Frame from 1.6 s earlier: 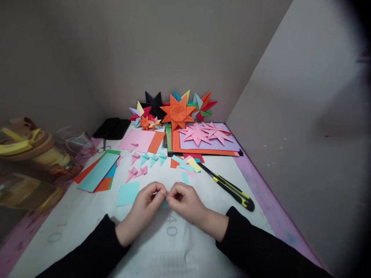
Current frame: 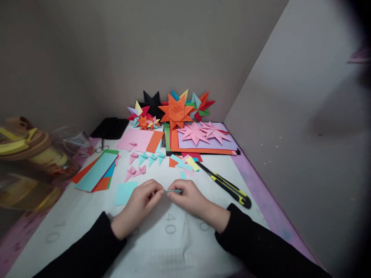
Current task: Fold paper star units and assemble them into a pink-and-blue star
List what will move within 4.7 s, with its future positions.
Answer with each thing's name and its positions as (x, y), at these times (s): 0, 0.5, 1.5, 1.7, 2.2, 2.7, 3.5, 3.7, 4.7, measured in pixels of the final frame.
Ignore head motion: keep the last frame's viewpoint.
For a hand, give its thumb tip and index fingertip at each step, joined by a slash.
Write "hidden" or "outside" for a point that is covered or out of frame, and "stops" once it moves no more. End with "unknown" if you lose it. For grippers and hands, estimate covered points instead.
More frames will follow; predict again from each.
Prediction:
light blue folded paper star unit: (173, 191) (171, 184) (163, 190) (164, 190) (166, 187) (165, 190) (168, 187) (170, 185) (169, 183)
left hand: (163, 191)/(162, 197) (163, 190)/(163, 196) (163, 190)/(160, 180) (162, 188)/(160, 182) (157, 182)/(154, 180) (162, 186)/(158, 186) (160, 191)/(165, 185) (161, 193)/(165, 188) (162, 190)/(160, 192)
right hand: (169, 194)/(169, 197) (175, 180)/(178, 183) (164, 194)/(166, 196) (169, 187)/(170, 191) (175, 180)/(179, 185) (175, 188)/(170, 184) (176, 190)/(172, 189) (175, 189)/(173, 188) (170, 187)/(177, 187)

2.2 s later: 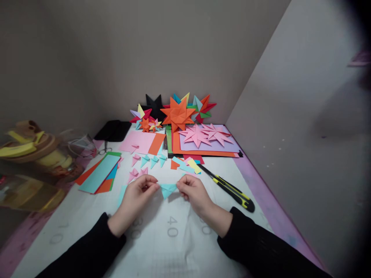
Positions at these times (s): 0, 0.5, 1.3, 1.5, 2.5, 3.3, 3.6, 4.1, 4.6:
light blue folded paper star unit: (168, 190) (167, 193) (170, 190) (171, 188) (170, 186) (168, 187) (170, 186) (175, 180) (168, 197)
left hand: (158, 185)/(156, 183) (164, 189)/(160, 189) (162, 194)/(167, 188) (163, 196)/(167, 191) (164, 193)/(162, 194) (166, 192)/(163, 183) (167, 192)/(164, 185) (166, 193)/(165, 186) (167, 196)/(164, 190)
right hand: (177, 183)/(181, 188) (177, 190)/(172, 186) (177, 193)/(173, 192) (177, 191)/(175, 191) (172, 190)/(178, 190) (172, 191)/(178, 189) (172, 191)/(178, 185) (179, 180)/(188, 176) (171, 194)/(175, 188)

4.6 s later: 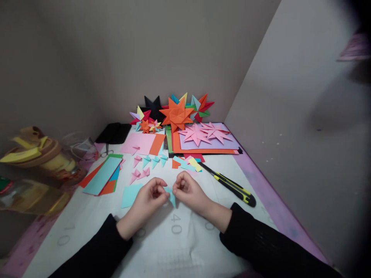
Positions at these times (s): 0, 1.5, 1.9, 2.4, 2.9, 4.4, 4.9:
light blue folded paper star unit: (171, 195) (169, 190) (168, 187) (168, 188) (170, 189) stops
left hand: (170, 194)/(167, 188) (166, 188)/(166, 185) (162, 183)/(161, 180) (168, 193)/(167, 183) (165, 186)/(167, 181) (165, 189)/(164, 187) (166, 189)/(167, 182)
right hand: (174, 192)/(178, 186) (175, 192)/(178, 198) (177, 184)/(176, 182) (175, 188)/(176, 185) (176, 187)/(177, 186) (177, 188)/(180, 192) (176, 190)/(171, 186)

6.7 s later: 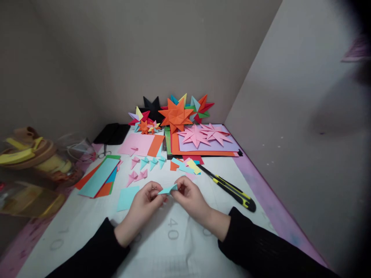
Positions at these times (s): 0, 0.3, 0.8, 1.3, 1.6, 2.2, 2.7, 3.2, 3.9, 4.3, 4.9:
light blue folded paper star unit: (168, 190) (165, 187) (167, 193) (168, 197) (168, 198) (166, 195) (167, 195) (168, 197) (168, 201) (168, 198) (167, 196)
left hand: (166, 195)/(160, 191) (161, 191)/(158, 189) (157, 194)/(160, 192) (156, 197)/(161, 195) (159, 197)/(162, 196) (162, 197)/(165, 189) (166, 194)/(167, 190) (167, 194)/(167, 194) (165, 196)/(166, 198) (166, 196)/(166, 195) (165, 197)/(165, 193)
right hand: (172, 192)/(178, 191) (177, 184)/(175, 185) (176, 188)/(175, 187) (172, 194)/(173, 187) (171, 195)/(170, 189) (173, 192)/(170, 193) (173, 192)/(170, 194) (172, 195)/(169, 197) (171, 196)/(168, 201) (172, 195)/(170, 199) (173, 193)/(171, 198)

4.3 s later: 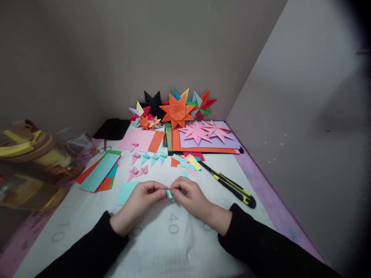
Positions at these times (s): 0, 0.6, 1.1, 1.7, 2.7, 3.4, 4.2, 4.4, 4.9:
right hand: (173, 190)/(171, 194) (174, 189)/(172, 194) (174, 188)/(171, 193) (174, 191)/(172, 195) (177, 188)/(173, 189) (175, 187)/(172, 189) (176, 183)/(177, 181) (176, 184)/(176, 184) (176, 185)/(175, 184)

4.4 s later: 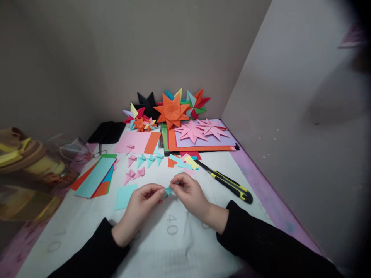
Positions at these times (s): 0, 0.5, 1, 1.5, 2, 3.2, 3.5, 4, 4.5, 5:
left hand: (165, 190)/(165, 193) (164, 190)/(164, 195) (165, 191)/(164, 198) (164, 191)/(164, 200) (156, 182)/(154, 185) (162, 188)/(159, 182) stops
right hand: (173, 185)/(173, 184) (173, 186)/(172, 185) (170, 189)/(170, 183) (170, 189)/(174, 185) (169, 195)/(169, 186) (167, 188)/(170, 191) (165, 191)/(170, 196) stops

